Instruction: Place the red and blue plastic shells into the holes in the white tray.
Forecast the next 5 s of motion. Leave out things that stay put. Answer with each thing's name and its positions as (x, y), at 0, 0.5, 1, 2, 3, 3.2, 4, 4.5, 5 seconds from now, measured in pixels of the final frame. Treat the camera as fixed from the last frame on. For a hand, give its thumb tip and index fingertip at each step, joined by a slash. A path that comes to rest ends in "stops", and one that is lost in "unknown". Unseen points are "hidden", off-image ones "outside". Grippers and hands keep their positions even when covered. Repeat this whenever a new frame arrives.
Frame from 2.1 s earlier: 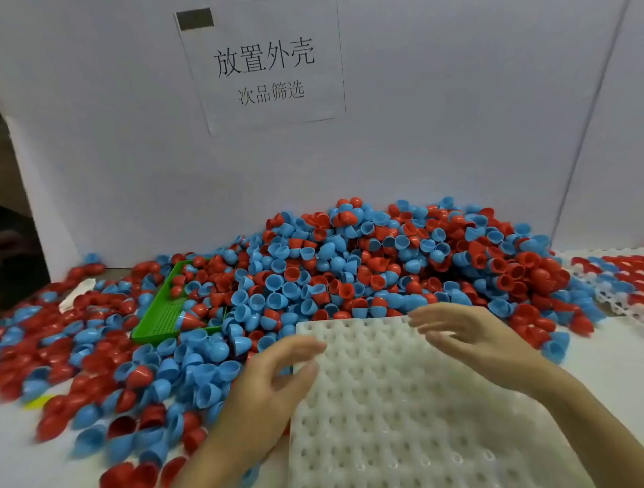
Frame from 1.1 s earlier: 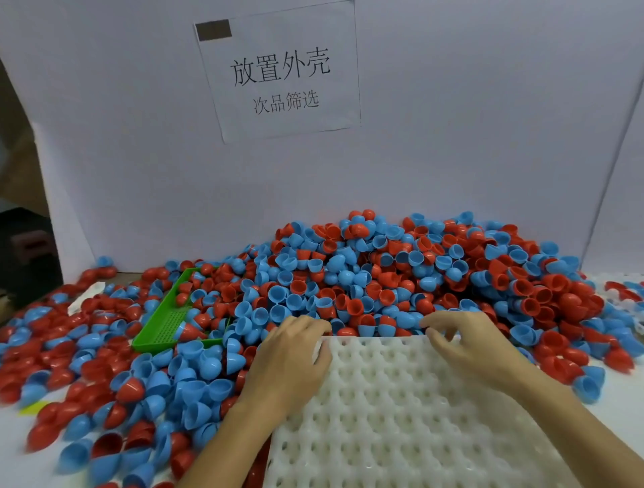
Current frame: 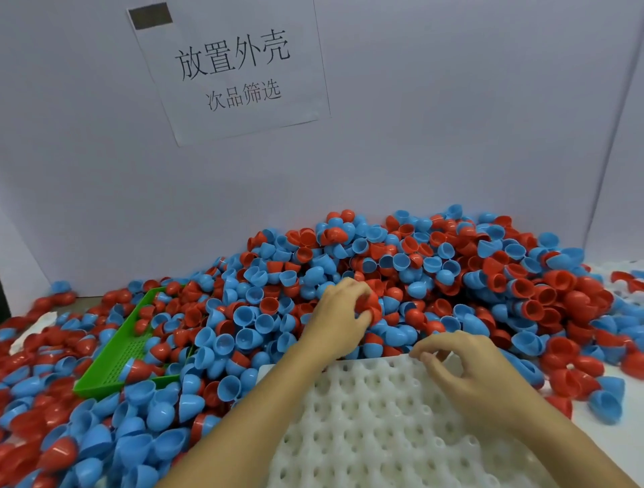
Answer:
pair of red shells: (368, 301) (381, 301) (260, 318) (272, 375) (275, 378) (272, 377) (265, 372) stops
pair of red shells: hidden hidden hidden hidden hidden hidden (263, 319) (273, 319) (299, 365)
left hand: (374, 308)/(375, 303) (375, 306)/(371, 307) (263, 312)/(274, 317) (277, 368)/(277, 369) (275, 369)/(285, 363) (279, 371)/(286, 357) (276, 318)/(272, 309) (286, 332)/(284, 315) (325, 358)/(302, 372)

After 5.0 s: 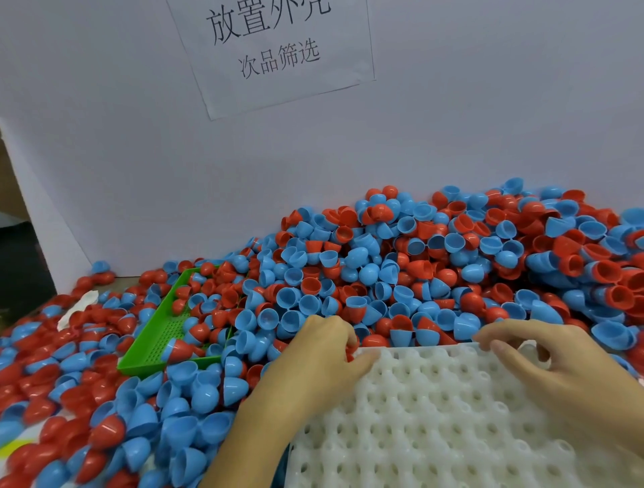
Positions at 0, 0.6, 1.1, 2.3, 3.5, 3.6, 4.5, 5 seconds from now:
pair of red shells: (350, 350) (347, 362) (346, 357) hidden (338, 356) stops
handful of red and blue shells: hidden hidden hidden (425, 280) (311, 264) (312, 266) (272, 264) (262, 273)
pair of red shells: hidden hidden hidden (429, 280) (319, 265) (319, 269) (371, 306) (358, 358)
left hand: (377, 344)/(351, 358) (351, 348)/(356, 338) (344, 343)/(347, 341) (422, 294)/(429, 283) (319, 259)/(317, 236) (317, 268)/(318, 238) (279, 264)/(284, 241) (270, 272)/(268, 248)
right hand: (492, 350)/(473, 350) (491, 350)/(474, 351) (492, 355)/(473, 356) (479, 350)/(463, 349) (333, 250)/(316, 266) (332, 254)/(317, 274) (374, 305)/(384, 320) (381, 350)/(380, 353)

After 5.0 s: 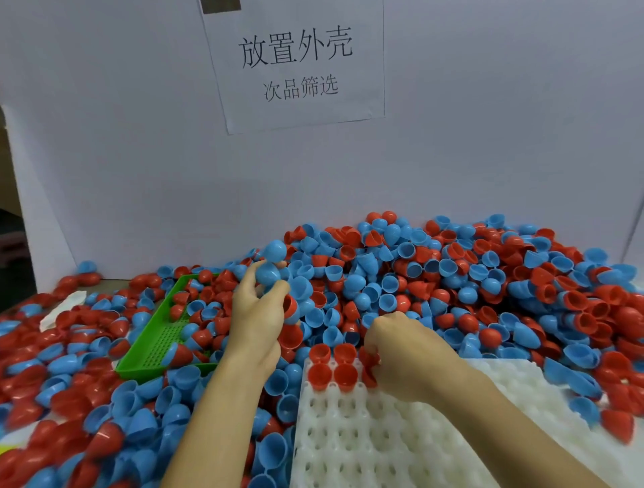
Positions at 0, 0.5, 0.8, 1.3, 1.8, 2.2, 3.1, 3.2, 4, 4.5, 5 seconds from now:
handful of red and blue shells: (279, 282) (279, 283) (286, 286) (309, 286) (349, 301) (346, 298) (325, 295) (326, 294) (353, 301) (361, 301) (368, 305)
pair of blue shells: hidden hidden hidden hidden (375, 311) (381, 316) (394, 368) stops
pair of blue shells: hidden hidden hidden hidden hidden hidden hidden hidden (387, 293) (387, 302) (395, 312)
left hand: (285, 281)/(288, 258) (286, 282)/(285, 257) (293, 284)/(298, 264) (320, 285)/(325, 266) (358, 290)/(368, 268) (355, 288)/(366, 273) (337, 286)/(343, 269) (339, 286)/(344, 268) (360, 307)/(384, 291) (364, 301)/(382, 280) (363, 296)/(386, 268)
right hand: (387, 360)/(389, 362) (357, 354)/(359, 356) (375, 353)/(364, 359) (366, 310)/(362, 310) (377, 308)/(373, 294) (380, 309)/(377, 299) (389, 364)/(396, 354) (388, 364)/(397, 357) (410, 267)/(390, 266) (393, 287)/(392, 311) (389, 315)/(379, 319)

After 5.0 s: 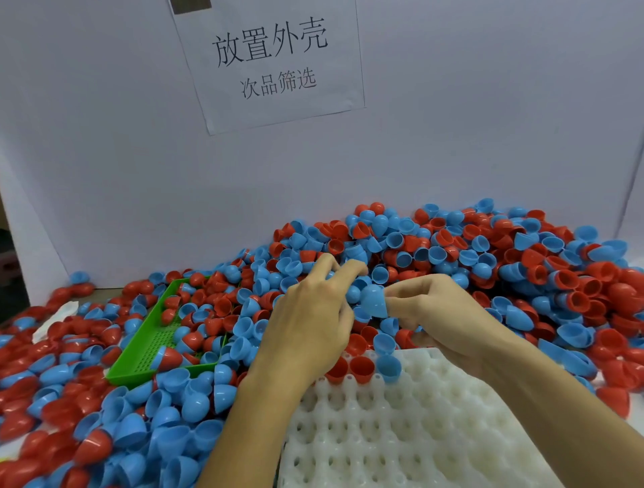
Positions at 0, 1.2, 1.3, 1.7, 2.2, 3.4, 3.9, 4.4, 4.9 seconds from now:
handful of red and blue shells: (351, 296) (297, 283) (297, 283) (298, 282) (296, 282) (328, 317) (335, 341) (308, 334) (317, 324)
pair of blue shells: (373, 300) (408, 355) stops
blue shell: hidden hidden hidden hidden hidden (365, 289) (361, 303) (264, 247) hidden
red shell: hidden hidden hidden hidden hidden (328, 315) (338, 341) (308, 327) (319, 318)
left hand: (346, 288)/(368, 257) (309, 277)/(323, 255) (309, 276)/(321, 255) (312, 277)/(323, 256) (309, 275)/(321, 254) (343, 286)/(356, 274) (366, 299)/(366, 288) (316, 290)/(315, 279) (319, 276)/(333, 279)
right hand: (374, 305)/(364, 309) (417, 345)/(411, 340) (417, 345)/(410, 338) (421, 352)/(406, 347) (417, 348)/(397, 336) (372, 280)/(367, 270) (364, 286)/(355, 298) (281, 241)/(286, 249) (349, 300)/(338, 293)

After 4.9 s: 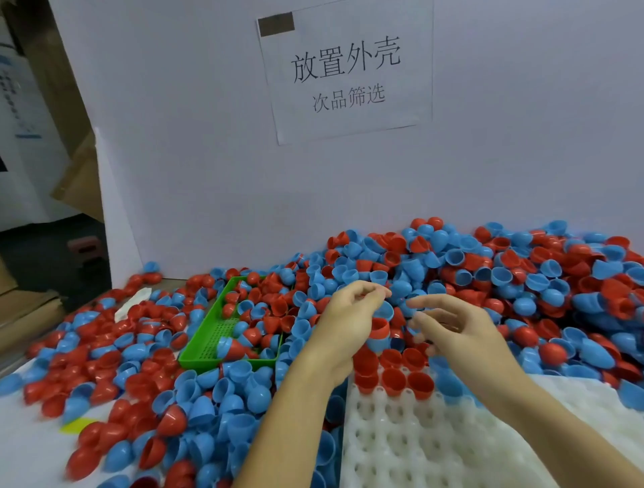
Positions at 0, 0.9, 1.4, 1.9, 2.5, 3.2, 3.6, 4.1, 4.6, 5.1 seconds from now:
handful of red and blue shells: (376, 334) (381, 330) (371, 343) (376, 333) hidden hidden (382, 324) (409, 343) hidden hidden
red shell: (378, 328) (424, 315) (364, 252) hidden hidden hidden hidden hidden hidden hidden
pair of blue shells: hidden (386, 330) (374, 343) (379, 333) (449, 299) (502, 383) stops
blue shell: hidden hidden hidden hidden hidden hidden (391, 307) (433, 327) (478, 270) hidden
pair of red shells: hidden hidden hidden hidden hidden hidden (375, 343) (391, 367) (379, 365) (375, 355)
left hand: (380, 286)/(395, 292) (376, 273)/(394, 296) (368, 298)/(376, 322) (363, 281)/(387, 294) (388, 283)/(397, 299) (381, 300)/(404, 292) (384, 283)/(413, 280) (442, 304)/(441, 291) (395, 307)/(406, 312) (376, 295)/(397, 305)
right hand: (411, 314)/(401, 305) (413, 307)/(407, 304) (392, 264)/(382, 275) (401, 316)/(393, 312) (448, 291)/(441, 293) (519, 380)/(498, 374) (501, 379)/(499, 378) (428, 341)/(426, 303) (465, 271)/(459, 271) (414, 316)/(406, 311)

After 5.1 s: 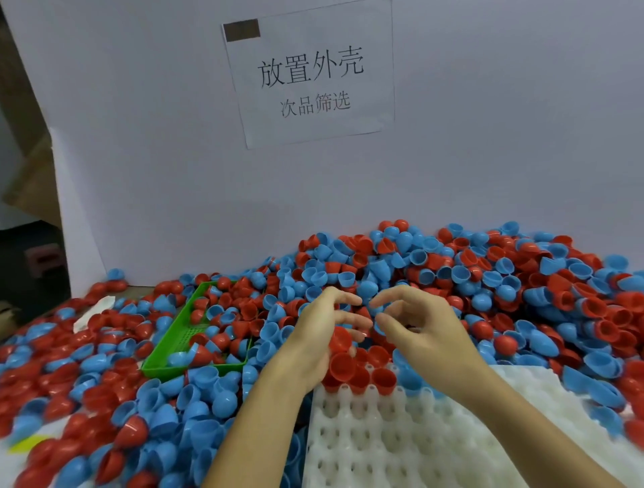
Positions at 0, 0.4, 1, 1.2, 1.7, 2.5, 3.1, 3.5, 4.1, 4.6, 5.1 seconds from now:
pair of red shells: (341, 354) (356, 356) (391, 327) (429, 306) (486, 372) (485, 375) (484, 374) (484, 374) (484, 374) (485, 367) (435, 299)
left hand: (341, 296)/(362, 305) (355, 284)/(377, 307) (390, 326)/(390, 320) (377, 301)/(379, 302) (369, 295)/(375, 293) (365, 300)/(372, 299) (362, 300)/(371, 297) (410, 331)/(429, 336) (419, 340)/(434, 332) (411, 331)/(430, 323) (440, 314)/(436, 293)
right hand: (376, 315)/(367, 310) (357, 362)/(346, 353) (390, 322)/(388, 333) (432, 304)/(440, 317) (495, 360)/(505, 371) (479, 374)/(457, 346) (489, 361)/(469, 334) (487, 376)/(477, 364) (476, 373)/(461, 355) (481, 369)/(462, 338) (436, 301)/(430, 272)

